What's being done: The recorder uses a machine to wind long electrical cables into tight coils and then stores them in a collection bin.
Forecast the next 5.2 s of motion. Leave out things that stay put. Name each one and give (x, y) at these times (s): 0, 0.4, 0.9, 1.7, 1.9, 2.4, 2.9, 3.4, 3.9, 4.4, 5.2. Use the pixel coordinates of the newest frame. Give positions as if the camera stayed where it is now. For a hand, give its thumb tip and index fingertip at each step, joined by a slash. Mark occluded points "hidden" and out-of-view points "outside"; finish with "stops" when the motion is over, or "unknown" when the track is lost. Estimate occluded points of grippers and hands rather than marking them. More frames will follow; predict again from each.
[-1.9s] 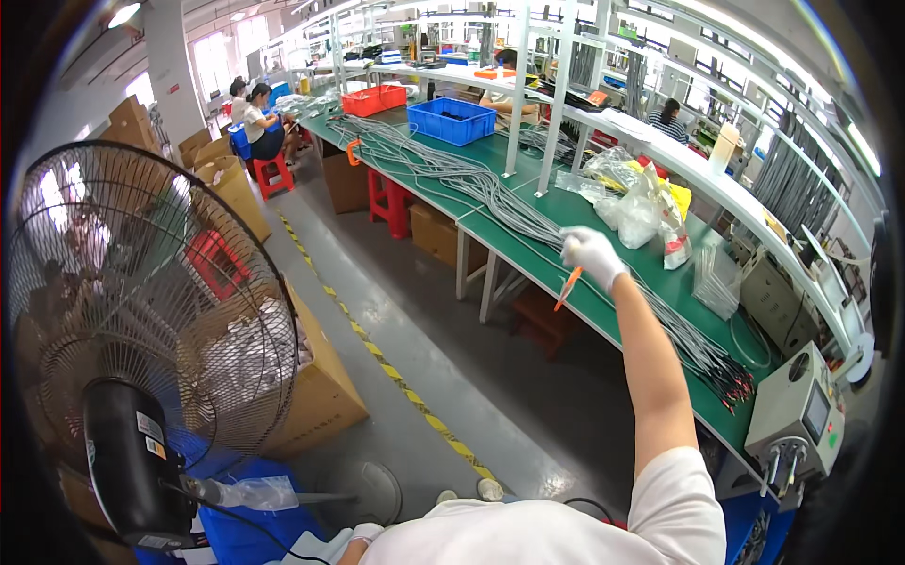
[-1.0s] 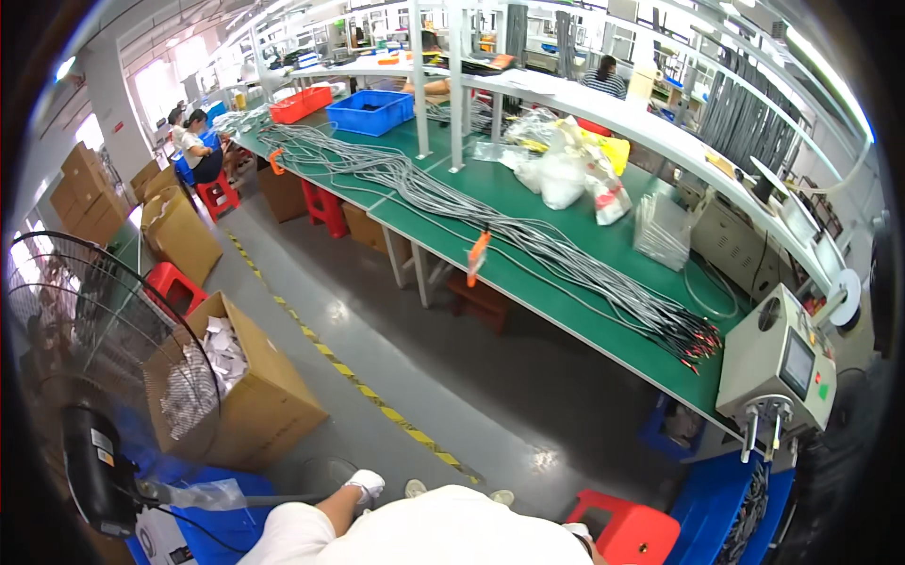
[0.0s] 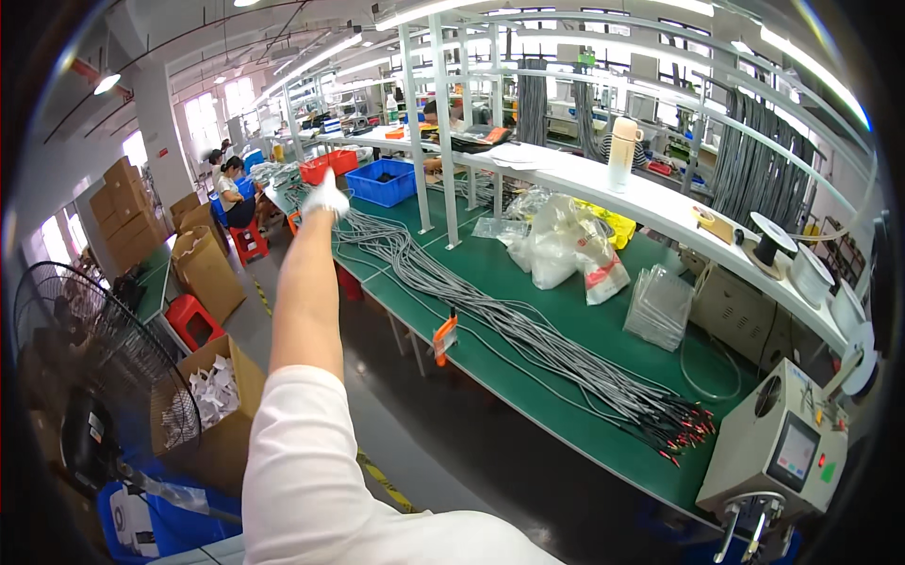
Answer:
grey braided cable with red and black plugs: (488, 347) (488, 347) (488, 347) (488, 347) (488, 347) (488, 347) (488, 347) (488, 347) (524, 422) (593, 511) (701, 506)
left hand: (336, 195)/(327, 174) (444, 381)/(454, 378) (503, 546)/(501, 543) (563, 536)/(557, 539) (575, 537)/(567, 541) outside (615, 546)/(613, 545) (616, 416)/(619, 403) (637, 495)/(634, 494) outside (755, 538)/(768, 535)
right hand: (593, 492)/(598, 492) (555, 550)/(560, 553) outside outside outside outside outside outside outside outside (736, 560)/(741, 548)

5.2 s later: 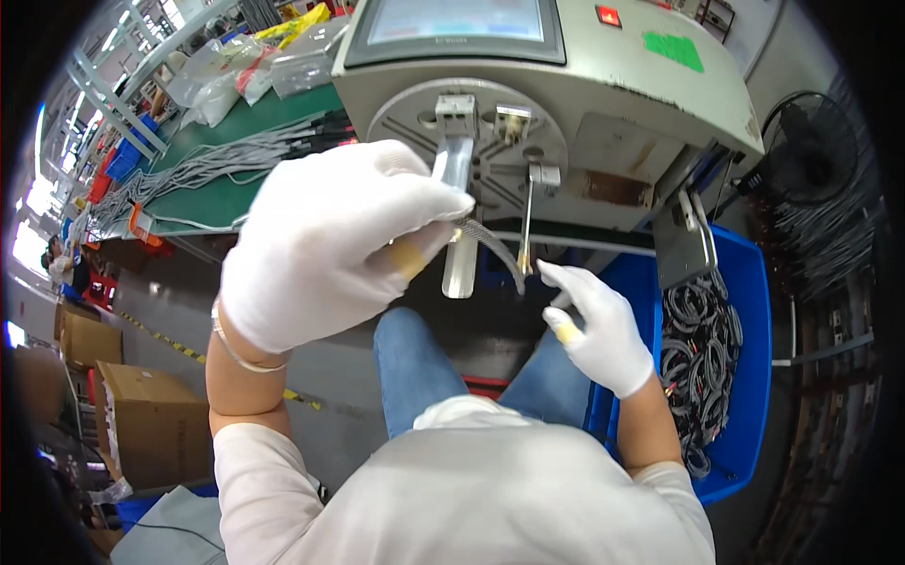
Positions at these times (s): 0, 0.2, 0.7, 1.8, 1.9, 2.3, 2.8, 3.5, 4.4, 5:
grey braided cable with red and black plugs: (474, 229) (469, 156) (441, 204) (407, 151) (391, 163) (374, 214) (379, 212) (468, 189) (477, 216) (466, 208)
left hand: (425, 226)/(460, 204) (426, 158)/(441, 126) (387, 184)/(401, 173) (382, 155)/(376, 146) (360, 176)/(358, 171) (351, 223)/(353, 215) (338, 222)/(339, 216) (335, 243)/(340, 238) (353, 238)/(354, 222) (424, 270)/(391, 156)
right hand: (557, 312)/(548, 280) (583, 264)/(578, 229) (562, 245)/(558, 219) (537, 159)/(552, 158) (539, 159)/(552, 160) (589, 181)/(584, 183) (628, 223)/(619, 228) (629, 243)/(620, 250) (633, 245)/(624, 248) (527, 179)/(545, 127)

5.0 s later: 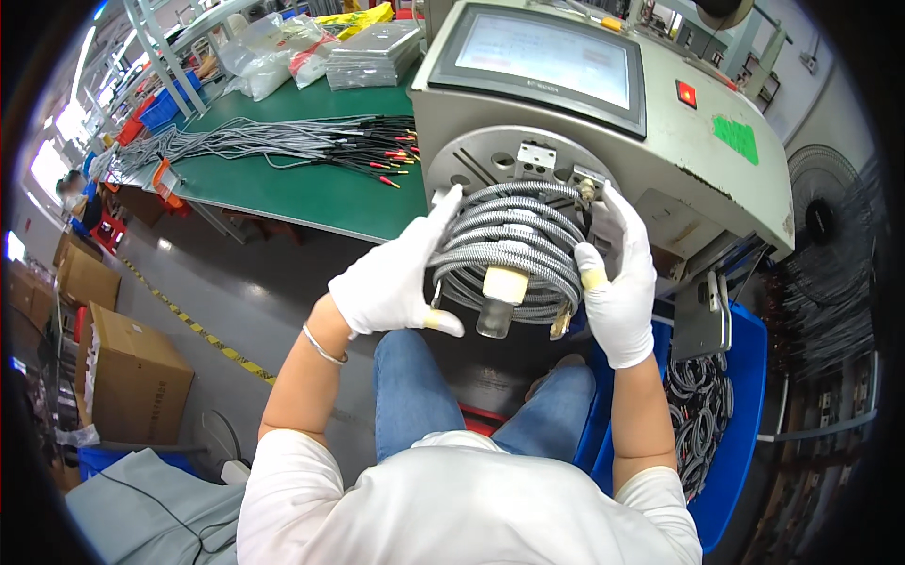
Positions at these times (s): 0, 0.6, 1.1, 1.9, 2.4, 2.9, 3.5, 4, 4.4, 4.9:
grey braided cable with red and black plugs: (509, 251) (479, 400) (521, 410) (633, 426) (687, 454) (721, 353) (713, 296) (708, 423) (669, 410) (667, 408)
left hand: (461, 309)/(452, 188) (441, 361)/(455, 325) (508, 406)/(508, 403) (612, 410)/(608, 407) (679, 427)/(676, 421) (726, 306)/(727, 283) (696, 268)/(690, 260) (691, 353)/(702, 335) (652, 410)/(671, 376) (644, 399)/(652, 385)
right hand: (584, 243)/(609, 194) (508, 449)/(506, 393) (533, 416)/(540, 403) (666, 411)/(652, 396) (694, 391)/(708, 373) (741, 284)/(733, 282) (707, 275)/(712, 257) (756, 346)/(759, 336) (687, 398)/(689, 383) (679, 417)/(681, 417)

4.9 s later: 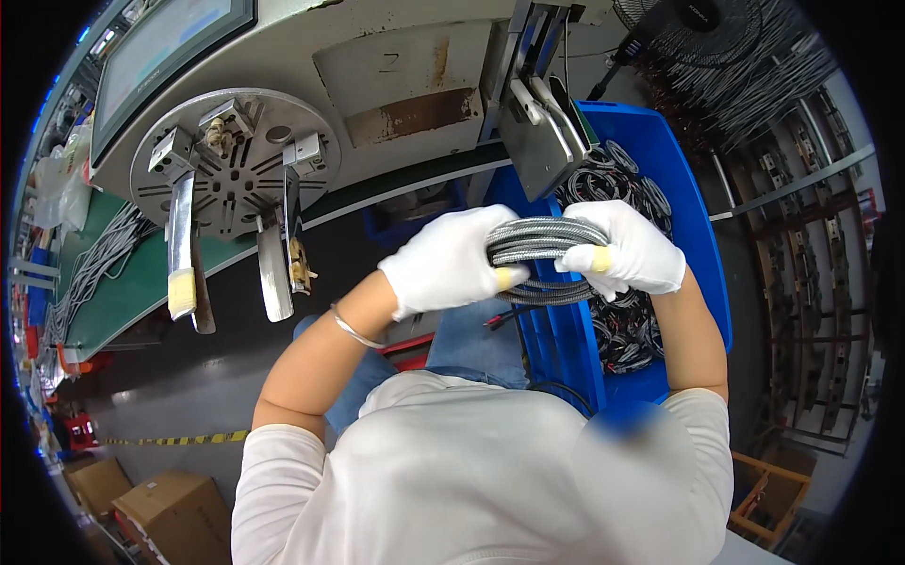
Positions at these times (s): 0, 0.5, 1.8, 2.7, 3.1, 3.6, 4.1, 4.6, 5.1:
grey braided cable with red and black plugs: (546, 257) (539, 268) (547, 251) (562, 247) (565, 263) (595, 228) (660, 112) (576, 60) (541, 37)
left hand: (511, 261)/(514, 238) (527, 294)/(517, 270) (532, 266)/(517, 254) (549, 282)/(534, 283) (563, 330)/(537, 331) (582, 250)/(566, 245) (633, 211)/(585, 134) (556, 99)/(550, 102) (505, 59)/(497, 57)
right hand: (563, 265)/(571, 261) (557, 254)/(557, 245) (554, 237)/(546, 222) (578, 223)/(560, 199) (562, 231)/(543, 204) (590, 192)/(566, 165) (691, 90)/(678, 72) (645, 53)/(614, 42) (566, 29)/(554, 47)

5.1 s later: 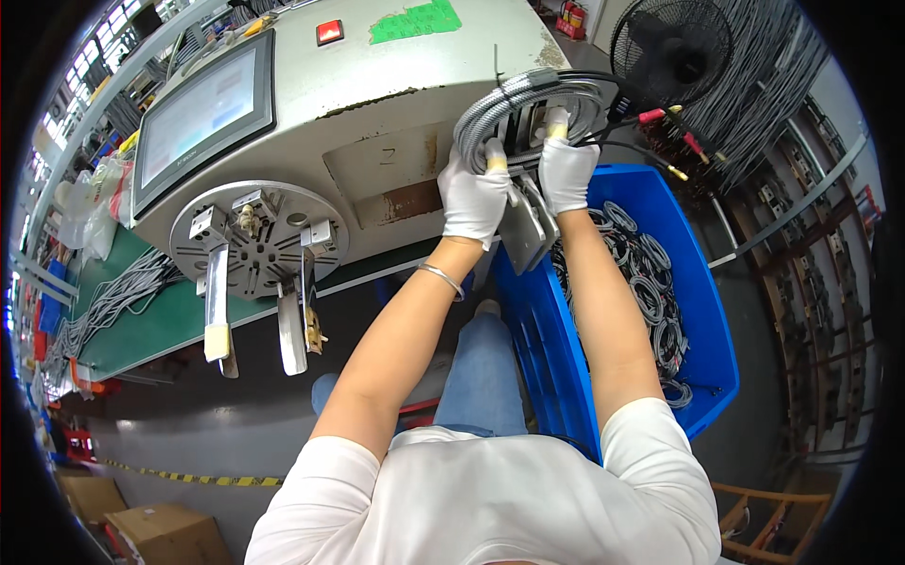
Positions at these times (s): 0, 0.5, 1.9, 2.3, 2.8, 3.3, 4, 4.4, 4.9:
grey braided cable with red and black plugs: hidden hidden hidden hidden (151, 316) (131, 321) (82, 373) (111, 379) (112, 369)
left hand: (498, 146)/(491, 143) (504, 148)/(489, 143) (216, 356)/(214, 358) (165, 267)/(160, 250) (180, 284)/(183, 285) (127, 221)/(129, 212) (247, 342)/(257, 323) (245, 253)/(250, 244) (247, 277)/(255, 270)
right hand: (551, 110)/(542, 128) (554, 113)/(538, 130) (614, 402)/(620, 401) (629, 391)/(635, 387) (628, 379)/(634, 377) (604, 345)/(599, 346) (555, 248)/(539, 244) (319, 276)/(315, 250) (317, 317)/(316, 294)

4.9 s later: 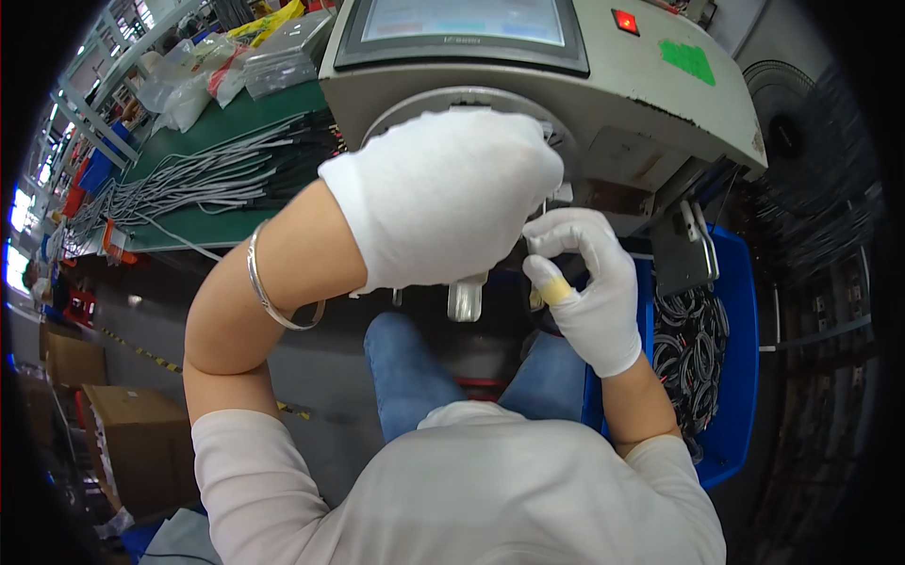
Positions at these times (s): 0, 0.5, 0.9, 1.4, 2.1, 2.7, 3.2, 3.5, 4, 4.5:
grey braided cable with red and black plugs: (198, 247) (484, 149) (377, 191) (354, 222) (434, 187) (477, 210) (477, 219) (473, 229) (466, 233) (477, 382)
left hand: (485, 200)/(513, 199) (479, 155)/(481, 142) (340, 211)/(337, 209) (324, 240)/(321, 241) (320, 241)/(315, 240) (320, 254)/(318, 249) (330, 249)/(327, 238) (356, 255)/(355, 235) (422, 290)/(396, 166) (446, 364)/(451, 323)
right hand: (528, 273)/(549, 250) (535, 190)/(549, 180) (539, 181)/(557, 175) (596, 195)/(595, 196) (671, 216)/(662, 218) (685, 220)/(674, 221) (681, 224)/(671, 224) (646, 217)/(638, 215) (535, 201)/(559, 143) (526, 400)/(515, 363)

